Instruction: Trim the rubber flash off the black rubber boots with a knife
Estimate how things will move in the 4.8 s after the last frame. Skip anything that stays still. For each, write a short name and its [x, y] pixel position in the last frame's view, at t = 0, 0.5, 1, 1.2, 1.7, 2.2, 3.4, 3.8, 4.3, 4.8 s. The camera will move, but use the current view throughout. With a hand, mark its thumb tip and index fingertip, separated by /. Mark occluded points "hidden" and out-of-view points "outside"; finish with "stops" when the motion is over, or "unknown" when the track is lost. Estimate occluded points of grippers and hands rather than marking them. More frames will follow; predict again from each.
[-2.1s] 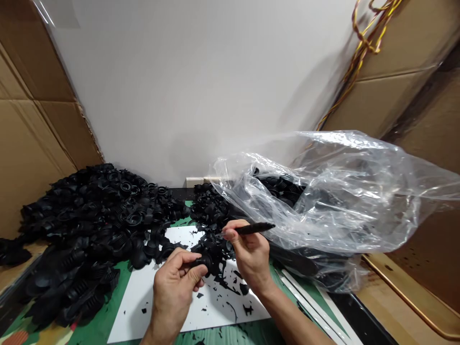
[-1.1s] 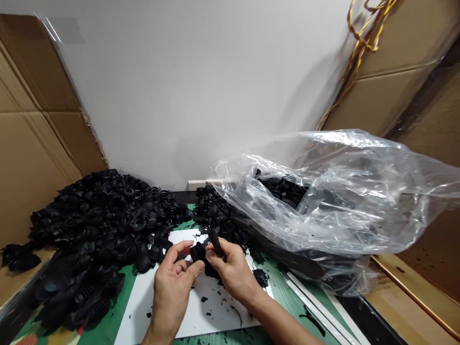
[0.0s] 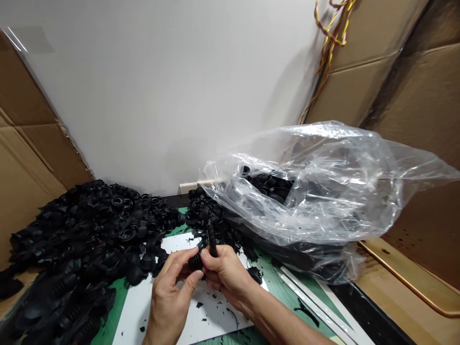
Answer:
black-handled knife: [212, 241] [211, 242] [220, 240] [231, 229] [212, 248] [230, 248] [210, 245] [217, 239] [217, 234] [238, 210]
black ribbed rubber boot: [195, 261] [192, 266] [189, 269] [189, 271] [188, 275] [191, 280] [193, 263] [195, 260] [198, 260] hidden
left hand: [198, 271]/[197, 251] [194, 266]/[189, 258] [194, 270]/[190, 264] [194, 271]/[191, 264] [194, 275]/[194, 269] [199, 279]/[197, 274] [199, 269]/[193, 251] [199, 263]/[198, 254] [199, 262]/[202, 274] [180, 251]/[185, 253]
right hand: [199, 248]/[207, 260] [196, 251]/[208, 261] [210, 235]/[206, 241] [221, 232]/[209, 232] [202, 252]/[198, 253] [212, 248]/[208, 252] [196, 256]/[205, 264] [200, 246]/[211, 254] [201, 244]/[214, 251] [219, 205]/[230, 220]

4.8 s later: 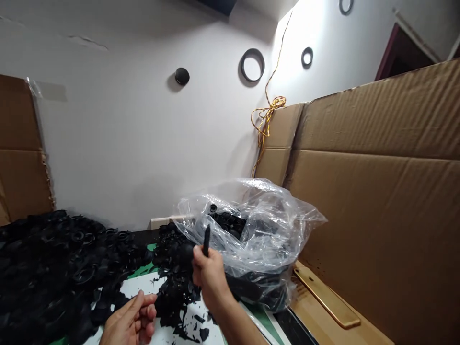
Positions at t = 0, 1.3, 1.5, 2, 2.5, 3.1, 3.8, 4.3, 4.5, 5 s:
black-handled knife: [206, 244] [203, 260] [203, 262] [198, 271] [194, 278] [202, 270] [212, 258] [181, 285] [188, 278] [177, 284]
black ribbed rubber boot: hidden [164, 292] [162, 290] [166, 290] [171, 290] [166, 287] [169, 289] [165, 286] [170, 287] [169, 303]
left hand: [149, 291]/[153, 296] [169, 293]/[157, 300] [162, 286]/[156, 296] [165, 294]/[165, 295] [177, 290]/[160, 302] [172, 287]/[161, 299] [173, 288]/[158, 301] [160, 291]/[157, 288] [172, 286]/[166, 295] [175, 306]/[177, 297]

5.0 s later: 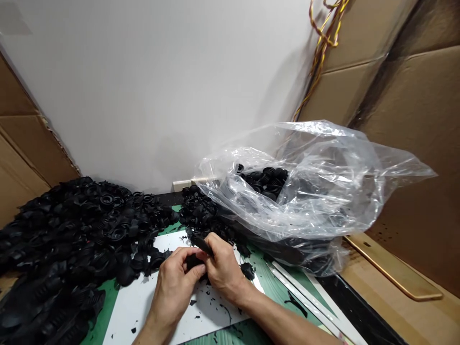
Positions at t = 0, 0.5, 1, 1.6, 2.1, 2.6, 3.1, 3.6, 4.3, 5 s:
black-handled knife: [201, 244] [226, 219] [221, 227] [210, 243] [229, 221] [200, 257] [219, 231] [215, 244] [225, 227] [214, 242]
black ribbed rubber boot: [194, 261] [197, 254] [191, 253] [194, 258] [195, 252] [183, 255] [194, 251] [196, 254] [199, 253] [193, 251]
left hand: [201, 263]/[203, 255] [205, 262]/[198, 246] [199, 258]/[193, 244] [200, 261]/[198, 250] [203, 257]/[194, 245] [183, 242]/[183, 257] [201, 259]/[195, 239] [205, 259]/[198, 243] [204, 257]/[199, 242] [202, 257]/[195, 242]
right hand: [205, 252]/[205, 259] [221, 223]/[222, 232] [214, 232]/[208, 231] [207, 243]/[208, 254] [222, 222]/[221, 232] [196, 259]/[190, 252] [202, 240]/[201, 241] [201, 244]/[204, 253] [221, 224]/[220, 230] [198, 244]/[207, 257]

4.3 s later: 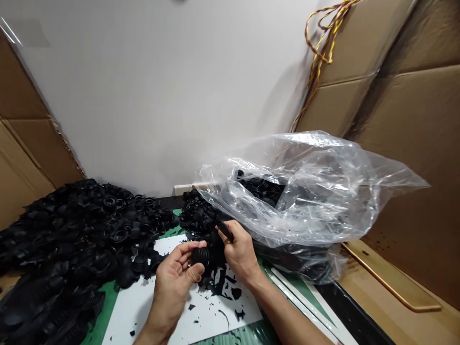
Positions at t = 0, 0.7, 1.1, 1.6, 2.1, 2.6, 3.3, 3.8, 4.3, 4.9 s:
black-handled knife: [225, 231] [215, 245] [218, 238] [225, 227] [229, 238] [224, 252] [242, 226] [237, 229] [224, 243] [221, 255]
black ribbed rubber boot: [200, 256] [194, 253] [193, 256] [188, 260] [188, 259] [193, 263] [192, 260] [190, 261] [194, 265] [193, 269]
left hand: [205, 259]/[199, 244] [202, 260]/[195, 245] [198, 256]/[194, 247] [196, 255]/[192, 254] [196, 255]/[192, 256] [201, 260]/[199, 261] [201, 257]/[196, 256] [198, 257]/[194, 257] [201, 263]/[199, 262] [202, 267]/[205, 270]
right hand: [222, 228]/[220, 234] [199, 247]/[207, 260] [200, 246]/[208, 258] [213, 234]/[209, 242] [209, 245]/[207, 246] [212, 242]/[211, 250] [228, 224]/[221, 233] [227, 230]/[218, 237] [209, 249]/[204, 249] [205, 254]/[201, 261]

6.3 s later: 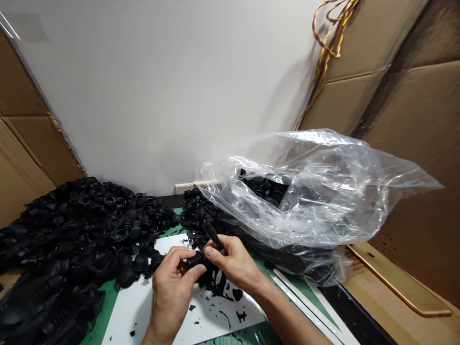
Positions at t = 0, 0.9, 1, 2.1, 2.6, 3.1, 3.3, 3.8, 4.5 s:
black-handled knife: [215, 238] [208, 249] [203, 253] [216, 241] [219, 237] [219, 237] [218, 238] [235, 225] [229, 243]
black ribbed rubber boot: [195, 262] [190, 259] [189, 259] [191, 252] [195, 254] [193, 257] [192, 258] [188, 259] [187, 261]
left hand: [201, 263]/[196, 256] [189, 247]/[189, 259] [187, 245]/[190, 262] [196, 257]/[185, 244] [204, 264]/[196, 245] [199, 258]/[195, 250] [199, 257]/[194, 253] [197, 256]/[191, 253] [195, 260]/[195, 258]
right hand: [203, 247]/[209, 255] [195, 268]/[197, 262] [197, 267]/[198, 269] [196, 254]/[204, 256] [202, 249]/[211, 257] [202, 250]/[211, 258] [202, 248]/[210, 257] [231, 222]/[217, 232] [207, 251]/[204, 248]

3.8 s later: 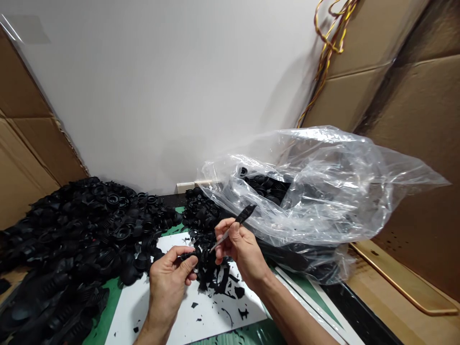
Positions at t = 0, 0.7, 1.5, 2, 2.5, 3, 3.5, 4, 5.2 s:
black-handled knife: [236, 223] [231, 241] [225, 268] [240, 229] [232, 241] [231, 244] [242, 226] [233, 233] [242, 230]
left hand: [198, 254]/[193, 251] [196, 258]/[196, 256] [201, 260]/[199, 263] [201, 259]/[197, 258] [198, 259]/[197, 258] [197, 259]/[199, 259] [196, 259]/[198, 258] [196, 258]/[194, 259] [195, 258]/[191, 260]
right hand: [232, 221]/[218, 230] [208, 249]/[206, 247] [203, 260]/[198, 265] [218, 235]/[218, 236] [208, 251]/[208, 252] [207, 254]/[207, 258] [223, 227]/[224, 233] [213, 240]/[214, 242] [218, 235]/[221, 240]

